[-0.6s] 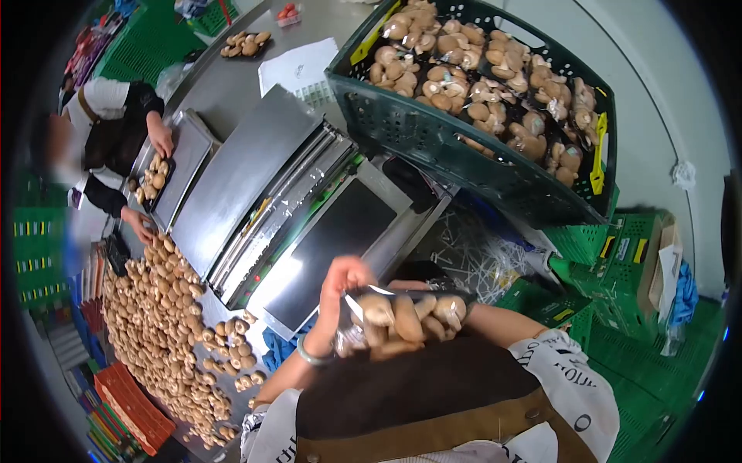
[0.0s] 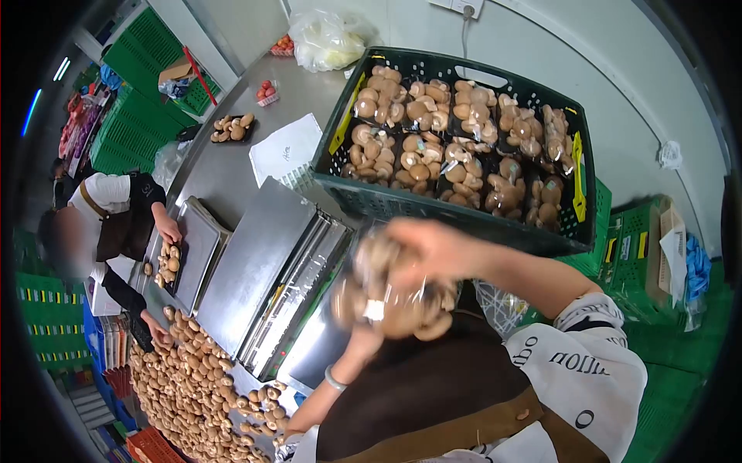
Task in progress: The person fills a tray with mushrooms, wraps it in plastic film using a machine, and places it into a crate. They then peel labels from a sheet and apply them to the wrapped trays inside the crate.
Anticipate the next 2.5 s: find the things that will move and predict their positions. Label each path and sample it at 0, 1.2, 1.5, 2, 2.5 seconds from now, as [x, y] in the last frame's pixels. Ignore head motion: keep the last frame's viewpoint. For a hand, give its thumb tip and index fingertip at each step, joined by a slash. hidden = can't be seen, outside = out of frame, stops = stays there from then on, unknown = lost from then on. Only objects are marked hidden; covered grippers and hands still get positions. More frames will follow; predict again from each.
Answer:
film-wrapped tray of mushrooms: [392, 289] [364, 131] [356, 126] stops
unwrapped black tray of mushrooms: [169, 263] [169, 263] [199, 294] [231, 287] [241, 287]
left hand: [379, 308]/[379, 298] [234, 323]/[233, 317] [199, 295]/[189, 296] [227, 290]/[216, 280] [222, 346]/[227, 346]
right hand: [395, 284]/[378, 245] [347, 154]/[340, 121] [233, 270]/[221, 250] [233, 274]/[228, 259] [292, 246]/[294, 232]

